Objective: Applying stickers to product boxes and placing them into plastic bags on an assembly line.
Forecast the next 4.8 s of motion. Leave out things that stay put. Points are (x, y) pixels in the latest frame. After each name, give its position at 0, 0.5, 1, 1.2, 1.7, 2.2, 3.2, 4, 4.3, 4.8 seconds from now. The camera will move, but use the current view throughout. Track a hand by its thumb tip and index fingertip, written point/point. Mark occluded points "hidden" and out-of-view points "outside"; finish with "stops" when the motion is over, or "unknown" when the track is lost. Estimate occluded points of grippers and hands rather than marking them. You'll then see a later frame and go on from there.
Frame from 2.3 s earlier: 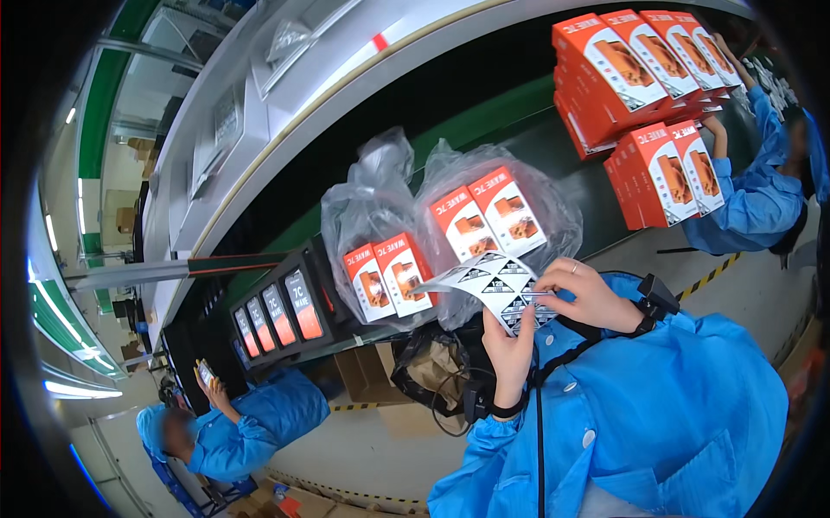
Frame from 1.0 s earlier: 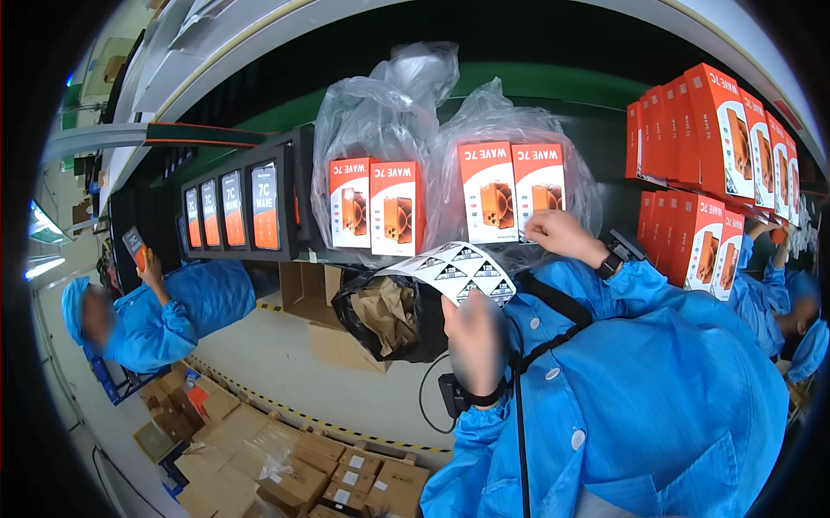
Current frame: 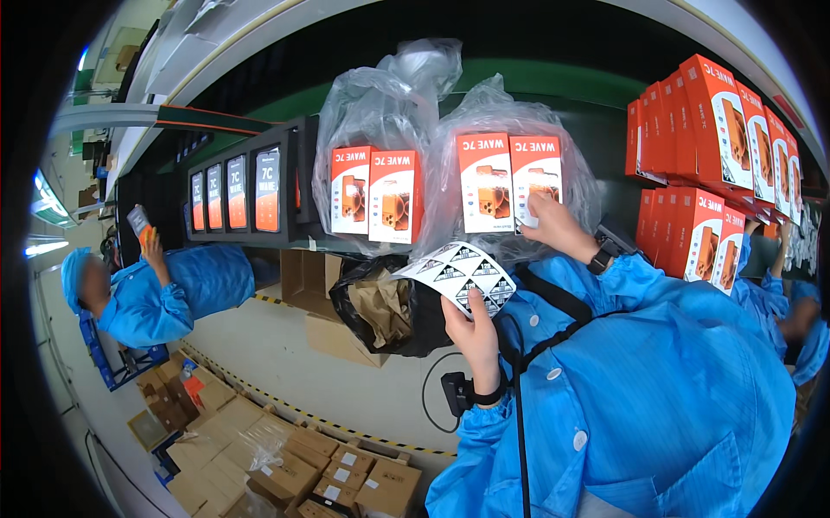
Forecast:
white sheet of triangular stickers: (463, 275) (462, 264) (369, 240) (369, 217) (386, 210) (408, 276) (411, 280) (341, 289) (313, 280) (331, 274)
black triangular sticker: hidden hidden (472, 283) (468, 277) (464, 273) (475, 224) (468, 226) stops
black triangular sticker: hidden hidden hidden hidden hidden hidden hidden (364, 302) (355, 291) (382, 231)
left hand: (472, 290)/(462, 279) (492, 296)/(486, 288) (477, 293)/(474, 284) (473, 289)/(471, 281) (468, 276)/(452, 267) (433, 281)/(428, 277) (440, 292)/(423, 283) (385, 306)/(376, 298) (373, 295)/(367, 288) (343, 286)/(346, 282)
right hand: (521, 225)/(536, 218) (505, 265)/(505, 257) (486, 289)/(487, 278) (482, 284)/(480, 274) (477, 276)/(478, 268) (480, 224)/(485, 223) (452, 274)/(454, 277) (389, 304)/(386, 294) (379, 293)/(380, 284) (393, 235)/(398, 235)

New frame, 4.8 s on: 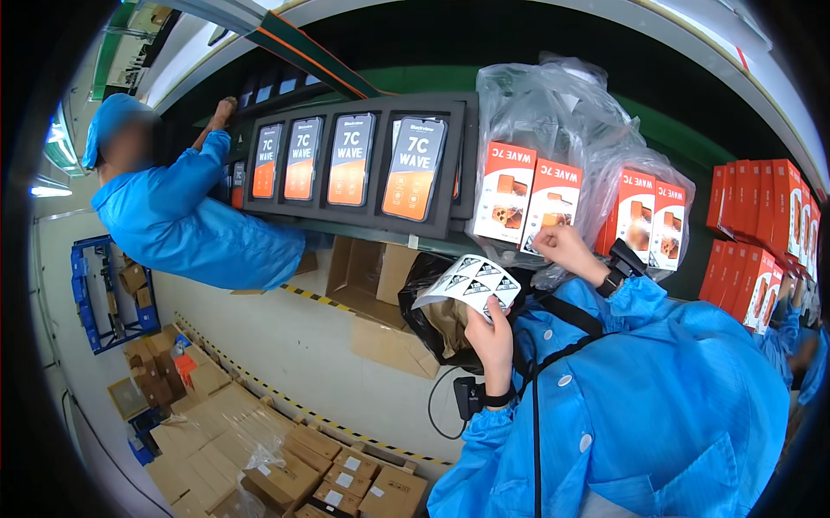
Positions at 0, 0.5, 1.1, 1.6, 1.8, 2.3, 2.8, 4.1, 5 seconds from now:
white sheet of triangular stickers: (472, 282) (472, 276) (493, 276) (472, 269) (471, 278) (474, 296) (456, 259) (487, 267) (488, 249)
pair of orange phone boxes: (528, 199) (528, 199) (528, 199) (528, 199) (528, 199) (528, 199) (528, 199) (528, 199) (553, 197)
black triangular sticker: hidden hidden hidden (514, 306) (513, 306) (513, 296) (581, 216) (520, 234) hidden
left hand: (491, 298)/(487, 293) (492, 295)/(490, 291) (510, 303)/(507, 295) (509, 312)/(509, 305) (511, 313)/(512, 307) (490, 281)/(502, 274) (457, 251)/(464, 235) (476, 265)/(487, 244) (484, 240)/(497, 228)
right hand: (535, 249)/(537, 249) (533, 246)/(536, 246) (528, 288)/(534, 270) (526, 314)/(526, 302) (525, 317)/(525, 305) (522, 317)/(523, 311) (586, 231)/(588, 221) (527, 232)/(527, 231) (575, 223)/(586, 199)

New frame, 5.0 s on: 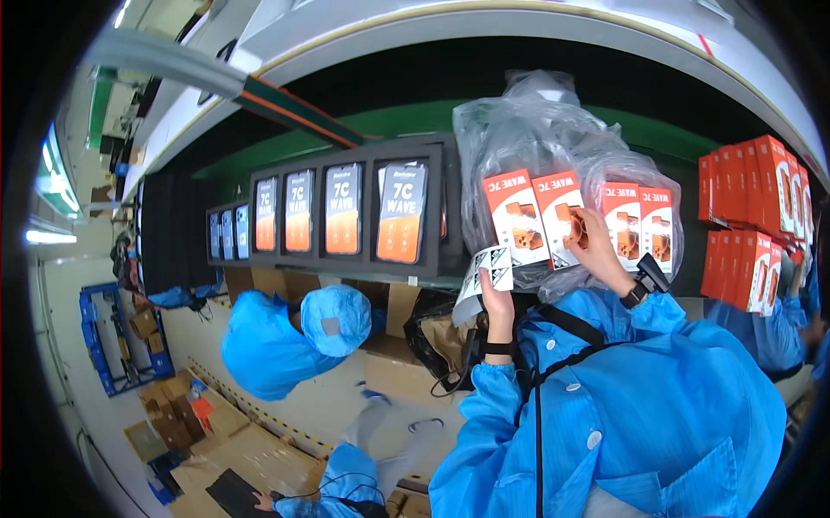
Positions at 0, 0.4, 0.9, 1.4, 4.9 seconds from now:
white sheet of triangular stickers: (485, 277) (483, 259) (582, 243) (577, 231) hidden
pair of orange phone boxes: (539, 220) (557, 219) (693, 240) (697, 244) (756, 285)
pair of orange phone boxes: (638, 225) (638, 225) (631, 241) (622, 258) hidden
short stack of orange phone boxes: (741, 271) (741, 271) (741, 271) (741, 271) (688, 300)
left hand: (480, 269)/(491, 255) (480, 251)/(487, 242) (607, 259)/(603, 255) (591, 245)/(590, 236) unknown
right hand: (565, 242)/(574, 217) (561, 257)/(573, 219) (673, 268)/(682, 240) (673, 258)/(665, 231) (735, 274)/(721, 263)

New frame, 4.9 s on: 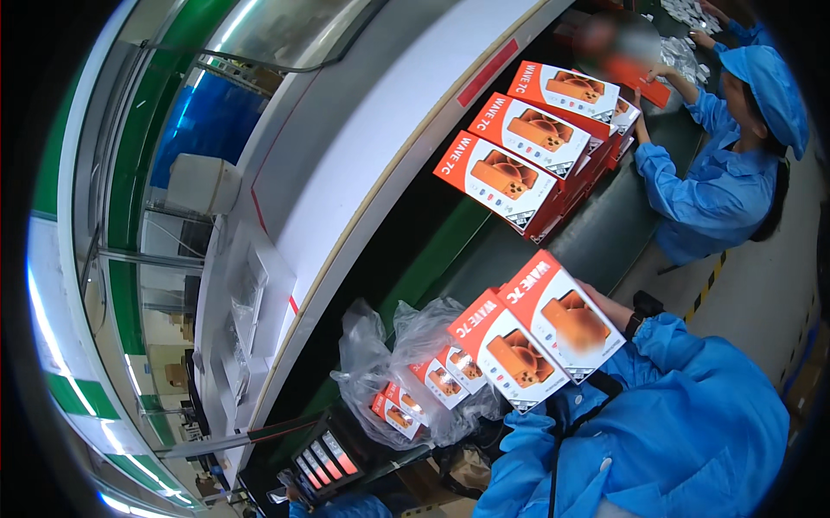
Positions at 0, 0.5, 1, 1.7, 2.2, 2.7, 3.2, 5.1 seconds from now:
white sheet of triangular stickers: hidden hidden hidden (469, 430) (443, 468) (442, 450) (455, 430) (454, 449)
pair of orange phone boxes: (538, 330) (457, 268) (456, 232) (434, 233) stops
short stack of orange phone boxes: (549, 360) (480, 297) (493, 264) (503, 226) stops
black triangular sticker: hidden hidden hidden hidden hidden (437, 444) (458, 424) (437, 411)
right hand: (573, 285)/(556, 291) (534, 245)/(518, 252) (554, 268)/(553, 272) (475, 418)/(482, 414) (436, 456)/(434, 449) (445, 447)/(442, 441) (462, 422)/(462, 418) (454, 441)/(448, 435)

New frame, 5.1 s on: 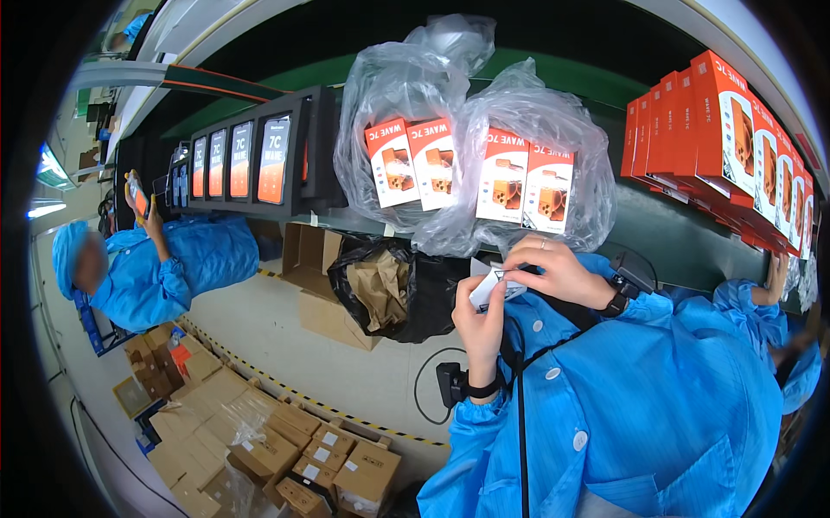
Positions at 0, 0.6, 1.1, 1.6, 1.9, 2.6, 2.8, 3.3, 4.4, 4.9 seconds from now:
white sheet of triangular stickers: (493, 285) (467, 270) (460, 270) (462, 269) (456, 264) (442, 251) (420, 260) (394, 255) (403, 254) (414, 247)
black triangular sticker: (499, 275) (488, 255) (488, 213) (488, 213) (488, 214) (475, 209) (475, 209) hidden hidden hidden
black triangular sticker: hidden hidden hidden hidden hidden (452, 255) (431, 254) (422, 228) (433, 203) (409, 200)
left hand: (499, 282)/(487, 280) (447, 263)/(444, 262) stops
right hand: (509, 278)/(509, 263) (493, 255)/(497, 250) (490, 214)/(494, 213) (489, 214)/(494, 212) (488, 213)/(495, 210) (462, 252)/(466, 241) (442, 258)/(441, 248) (431, 229)/(434, 226) (434, 206)/(445, 202) (414, 236)/(414, 225)

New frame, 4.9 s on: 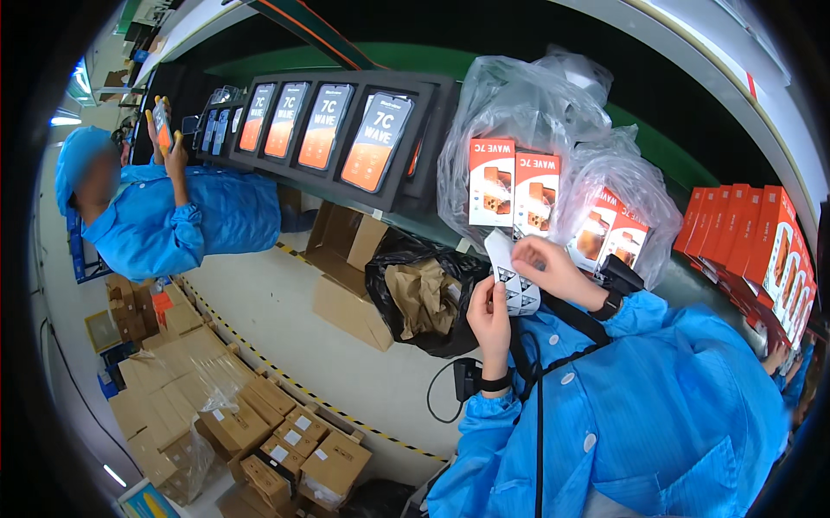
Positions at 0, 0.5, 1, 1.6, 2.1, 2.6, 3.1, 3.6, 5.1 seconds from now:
white sheet of triangular stickers: (512, 277) (489, 280) (440, 272) (444, 269) (489, 270) (471, 221) (462, 210) (486, 209) (515, 251)
orange Wave 7C phone box: (537, 196) (537, 196) (537, 196) (537, 196) (539, 189) (527, 203) (555, 202) (646, 335) (625, 296)
orange Wave 7C phone box: (492, 183) (492, 183) (492, 183) (492, 183) (492, 183) (493, 173) (503, 178) (531, 163) (564, 202)
black triangular sticker: hidden (478, 267) (474, 217) (473, 217) (475, 215) hidden hidden hidden hidden
left hand: (500, 286)/(498, 277) (487, 277)/(486, 271) (445, 280)/(440, 280) (451, 277)/(446, 278) (455, 250)/(461, 245) (468, 198)/(462, 198) (473, 192)/(464, 181) (492, 173)/(483, 148) (532, 208)/(535, 215)
right hand: (516, 267)/(517, 256) (498, 273)/(498, 265) (487, 219)/(490, 217) (484, 219)/(488, 218) (517, 218)/(527, 204) (511, 217)/(513, 209) (539, 211)/(543, 195) (631, 346)/(636, 318) (625, 302)/(604, 288)

